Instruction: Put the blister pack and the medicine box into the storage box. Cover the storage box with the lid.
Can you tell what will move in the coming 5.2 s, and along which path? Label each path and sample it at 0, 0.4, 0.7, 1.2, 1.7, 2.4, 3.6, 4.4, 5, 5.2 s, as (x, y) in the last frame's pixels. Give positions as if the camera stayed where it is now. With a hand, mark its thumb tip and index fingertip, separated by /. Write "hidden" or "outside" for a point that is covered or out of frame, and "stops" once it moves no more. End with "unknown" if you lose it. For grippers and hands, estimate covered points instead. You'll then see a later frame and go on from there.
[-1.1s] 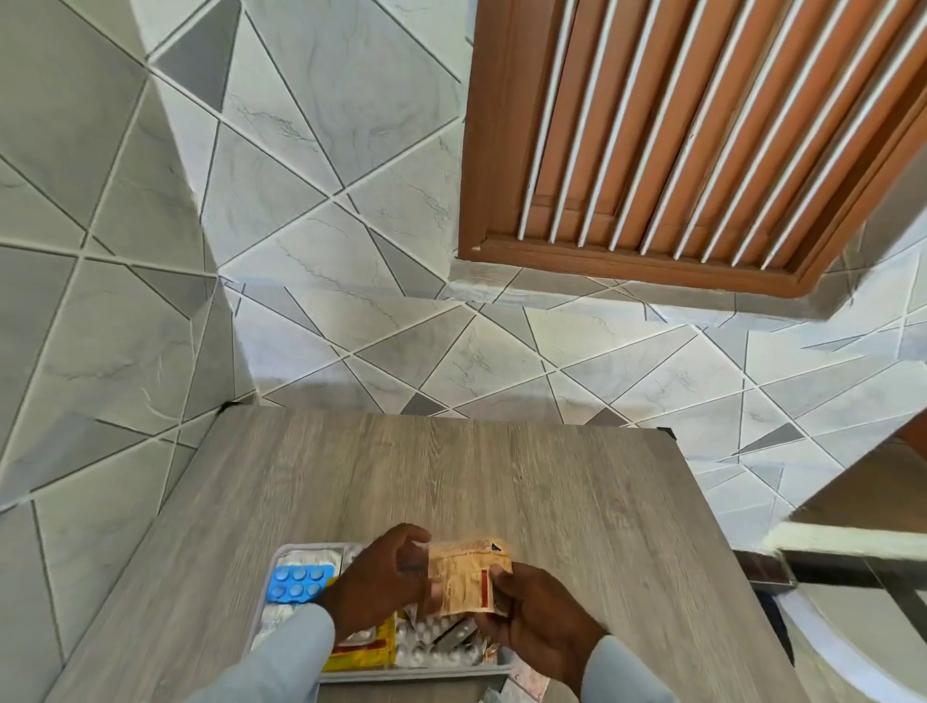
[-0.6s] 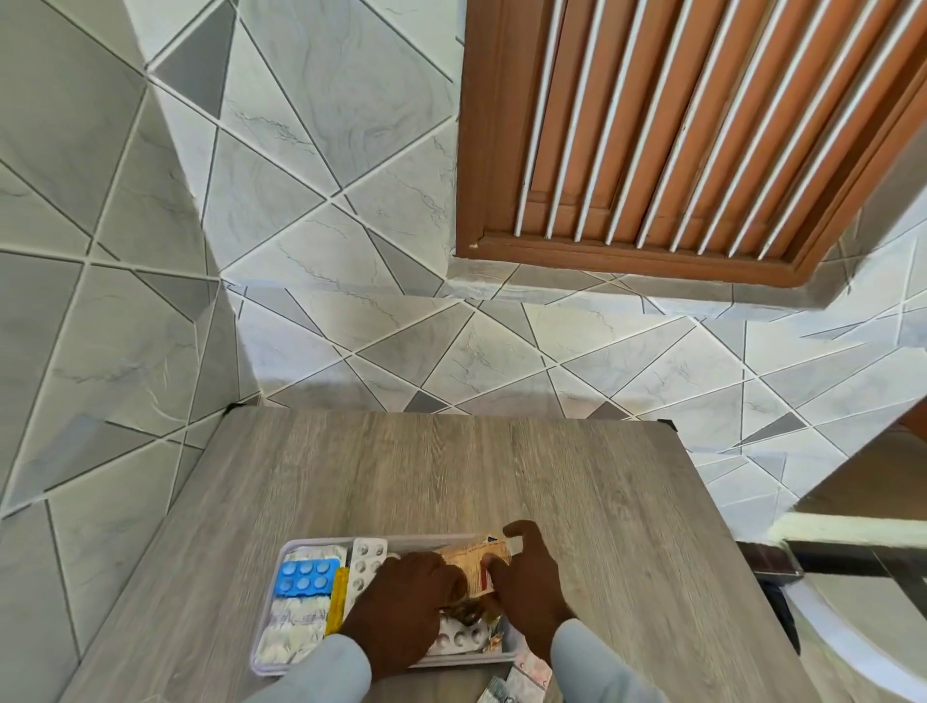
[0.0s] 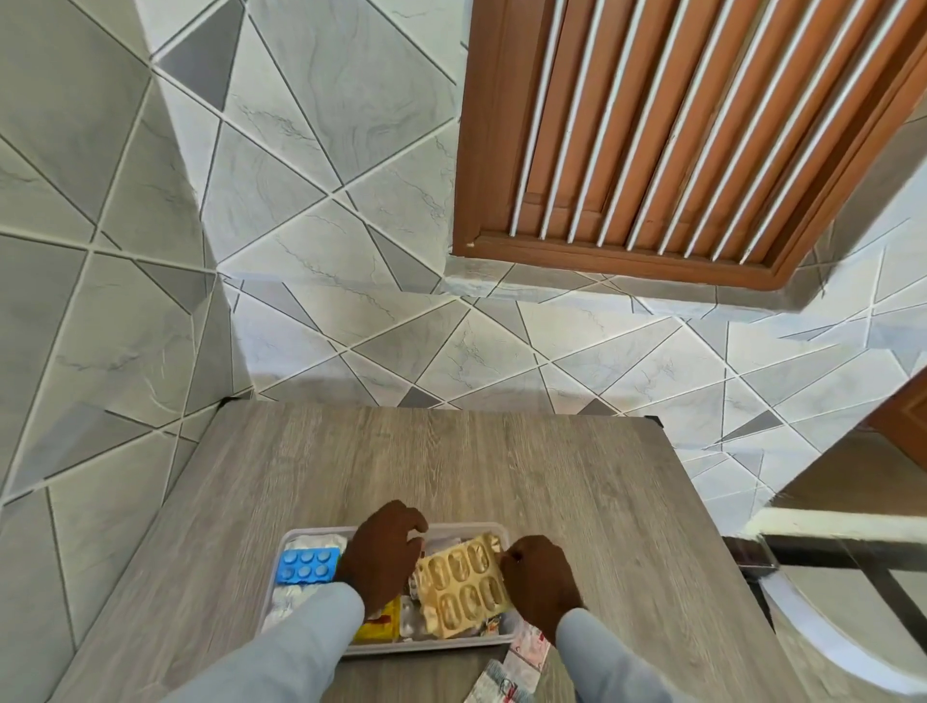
gold blister pack: (462, 586) (468, 578) (450, 563) stops
pink blister pack: (529, 648) (529, 648) (545, 626) (536, 666) (563, 694) (486, 572) (614, 550) stops
silver printed blister pack: (497, 687) (497, 687) (497, 687) outside outside (447, 589) (585, 554) stops
clear plastic storage box: (388, 591) (388, 591) (388, 591) (388, 591) (388, 591) (388, 591) (390, 589) (482, 559) (547, 558) (522, 569)
dark gray plastic lid: hidden hidden hidden hidden hidden hidden hidden (379, 627) (386, 600) (339, 591)
left hand: (419, 534)/(429, 529) (452, 599)/(453, 582) (531, 620)/(493, 641) outside/(499, 651) (442, 693)/(443, 683) (391, 572)/(406, 557) (284, 558)/(280, 549) (330, 534)/(344, 523) (274, 616)/(253, 600) (227, 603)/(207, 598)
right hand: (500, 553)/(501, 573) (493, 544)/(510, 553) (535, 621)/(549, 581) (536, 661)/(535, 642) (564, 672)/(563, 668) (487, 650)/(476, 616) (505, 576)/(500, 582) (595, 558)/(575, 579) (658, 546)/(641, 572) (630, 548)/(613, 571)

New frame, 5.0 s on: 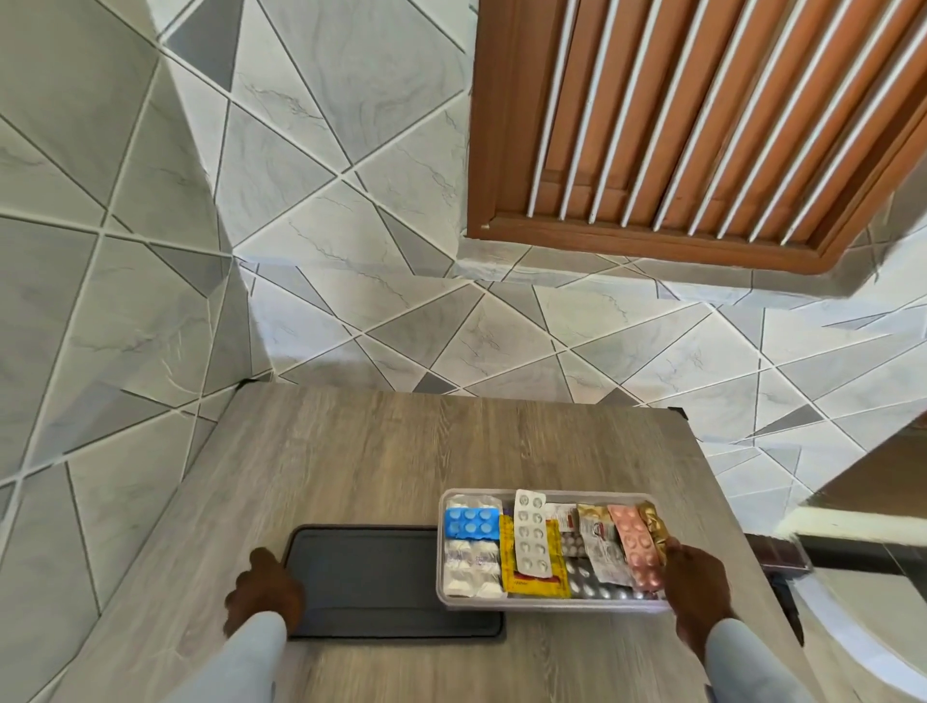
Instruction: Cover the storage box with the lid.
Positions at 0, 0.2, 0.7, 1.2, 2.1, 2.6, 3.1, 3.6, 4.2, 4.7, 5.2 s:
clear plastic storage box: (555, 551) (527, 560) (426, 553) (409, 591) (409, 591) (409, 591) hidden hidden hidden hidden hidden
dark gray plastic lid: (391, 583) (345, 571) (226, 491) (336, 506) (431, 542) (424, 547) (427, 547) (426, 550) (427, 545) (423, 549) (414, 550)
left hand: (282, 592)/(263, 575) (237, 576)/(220, 570) (187, 396)/(157, 429) (443, 484)/(433, 469) (318, 513)/(334, 478) (318, 533)/(324, 498) (435, 553)/(423, 504) (450, 549)/(439, 499) (383, 547)/(370, 495) (366, 555)/(349, 506) (355, 568)/(335, 518)
right hand: (673, 545)/(653, 570) (642, 546)/(624, 568) (534, 543)/(517, 565) (447, 436)/(410, 461) (545, 522)/(529, 520) (535, 523)/(530, 512) (462, 536)/(483, 497) (465, 541)/(482, 496) (469, 525)/(503, 488) (478, 542)/(507, 498) (487, 550)/(528, 508)

